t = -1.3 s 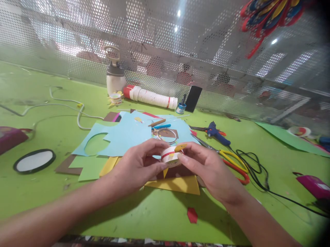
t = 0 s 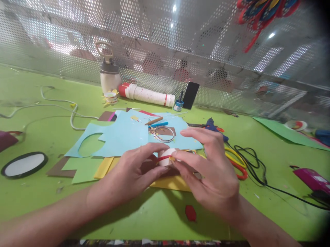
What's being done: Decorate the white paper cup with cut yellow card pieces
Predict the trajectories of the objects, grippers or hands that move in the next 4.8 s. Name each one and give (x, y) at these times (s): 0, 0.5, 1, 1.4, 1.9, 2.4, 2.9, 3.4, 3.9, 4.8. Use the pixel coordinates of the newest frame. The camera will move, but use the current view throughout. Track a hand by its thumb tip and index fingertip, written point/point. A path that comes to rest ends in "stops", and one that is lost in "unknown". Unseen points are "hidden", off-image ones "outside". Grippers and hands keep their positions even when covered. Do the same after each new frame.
white paper cup with red stripe and yellow card pieces: (168, 158) (171, 168) (172, 181) (170, 192) (170, 193) (170, 193) (169, 192) (166, 197) (164, 201) (166, 193)
left hand: (167, 169)/(168, 152) (171, 172)/(174, 159) (171, 181)/(178, 170) (168, 188)/(179, 176) (168, 189)/(179, 179) (168, 191)/(175, 183) (168, 191)/(177, 181) (165, 193)/(178, 184) (163, 197)/(177, 185) (164, 186)/(173, 180)
right hand: (182, 162)/(173, 157) (186, 158)/(179, 152) (182, 171)/(173, 169) (183, 182)/(173, 181) (181, 184)/(177, 185) (180, 182)/(181, 187) (181, 182)/(179, 186) (184, 190)/(183, 199) unknown

